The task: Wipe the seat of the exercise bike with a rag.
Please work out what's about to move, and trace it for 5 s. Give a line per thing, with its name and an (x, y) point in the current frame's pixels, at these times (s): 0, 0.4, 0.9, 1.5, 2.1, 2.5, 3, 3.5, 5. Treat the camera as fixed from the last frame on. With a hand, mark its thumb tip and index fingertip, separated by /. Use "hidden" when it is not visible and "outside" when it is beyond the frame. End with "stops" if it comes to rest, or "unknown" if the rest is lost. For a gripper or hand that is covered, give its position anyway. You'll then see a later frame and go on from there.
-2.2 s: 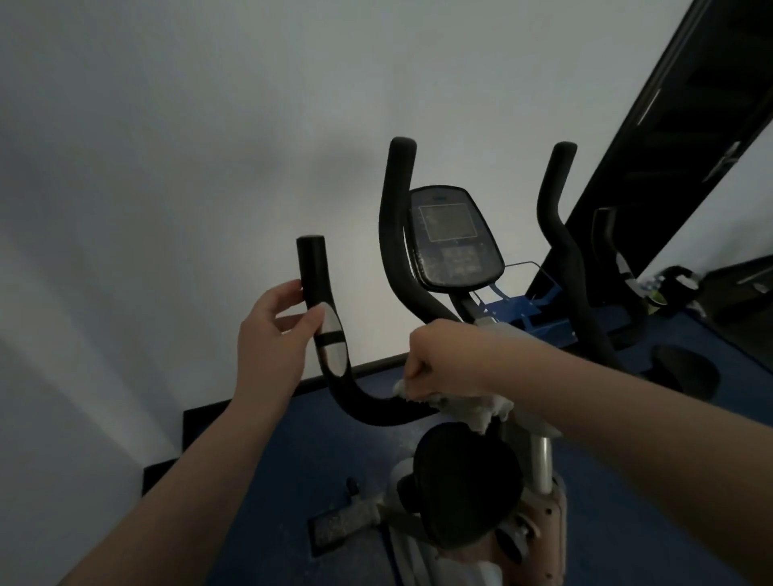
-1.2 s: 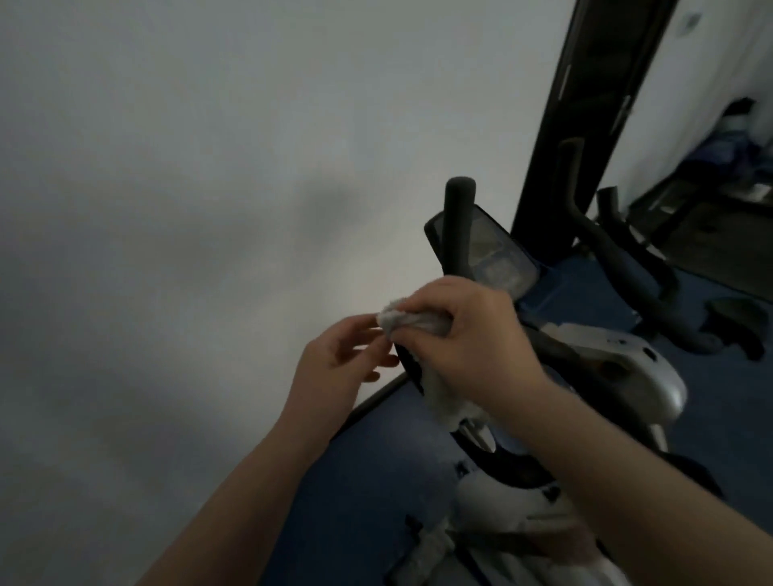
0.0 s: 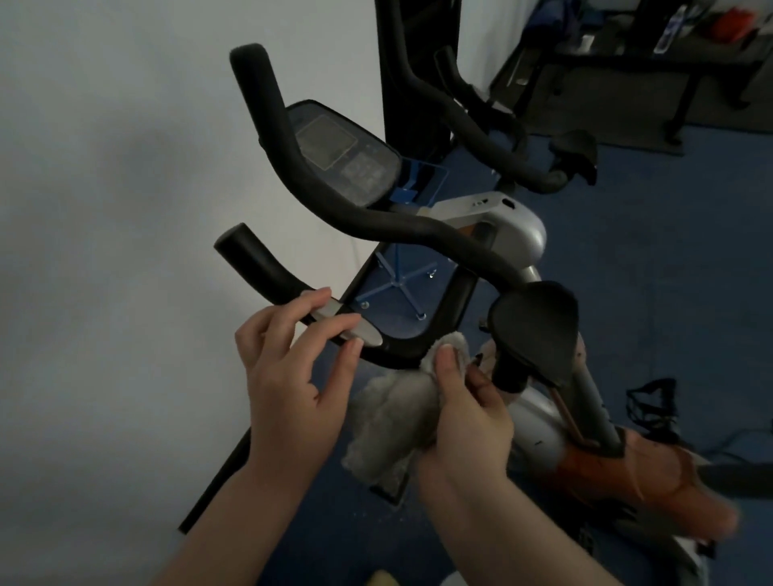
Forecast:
crumpled light gray rag: (396, 417) (401, 407) (340, 429) (686, 482) outside outside outside outside outside
left hand: (353, 336)/(349, 313) (354, 332)/(351, 311) (335, 330)/(337, 305) (663, 469)/(668, 452) outside outside outside outside outside
right hand: (434, 345)/(438, 348) (445, 317)/(433, 343) (348, 358)/(354, 370) (675, 491)/(694, 482) outside outside outside outside outside

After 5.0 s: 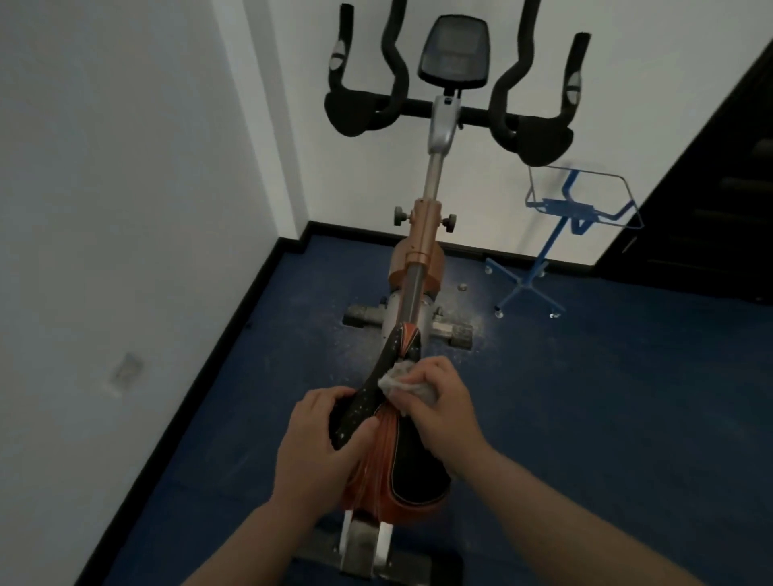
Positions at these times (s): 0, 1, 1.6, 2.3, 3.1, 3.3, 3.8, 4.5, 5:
crumpled light gray rag: (408, 384) (408, 342) (392, 459) (375, 465) (322, 437) (343, 380) (304, 452) (356, 387) (412, 390)
left hand: (375, 423)/(361, 394) (361, 414)/(358, 395) (364, 492)/(324, 416) (369, 528)/(319, 428) (380, 506)/(324, 447) (379, 503)/(318, 450) (368, 498)/(315, 436) (339, 414)/(328, 380) (341, 417)/(352, 393)
right hand: (387, 391)/(402, 393) (410, 310)/(407, 318) (382, 456)/(387, 451) (359, 471)/(364, 464) (305, 442)/(302, 437) (332, 373)/(339, 376) (288, 451)/(288, 446) (340, 386)/(347, 383) (415, 390)/(411, 376)

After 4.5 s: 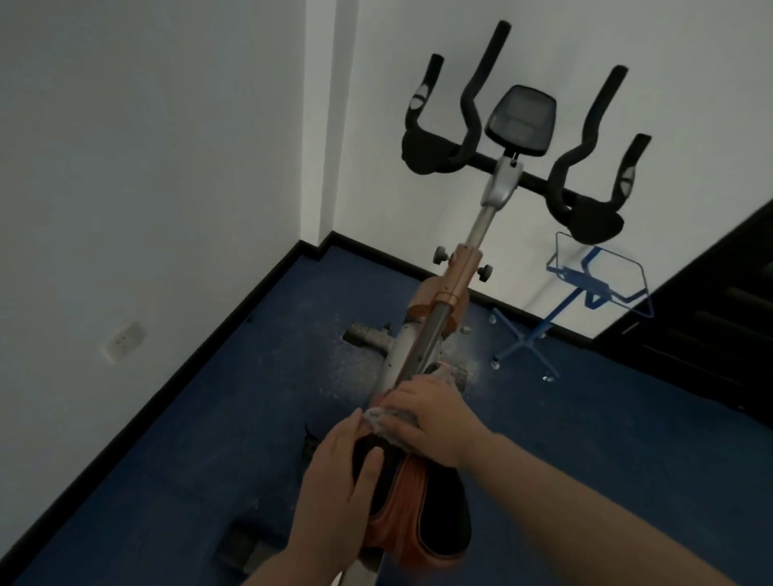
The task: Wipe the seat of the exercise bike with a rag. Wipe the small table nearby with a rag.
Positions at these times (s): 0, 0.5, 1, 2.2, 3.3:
crumpled light gray rag: (391, 418) (444, 434) (453, 511) outside (701, 272)
left hand: (382, 444)/(369, 406) (377, 446)/(394, 425) (386, 456)/(394, 423) outside (656, 260)/(652, 256)
right hand: (379, 414)/(381, 412) (449, 434)/(445, 420) (457, 513)/(468, 495) outside (699, 265)/(698, 265)

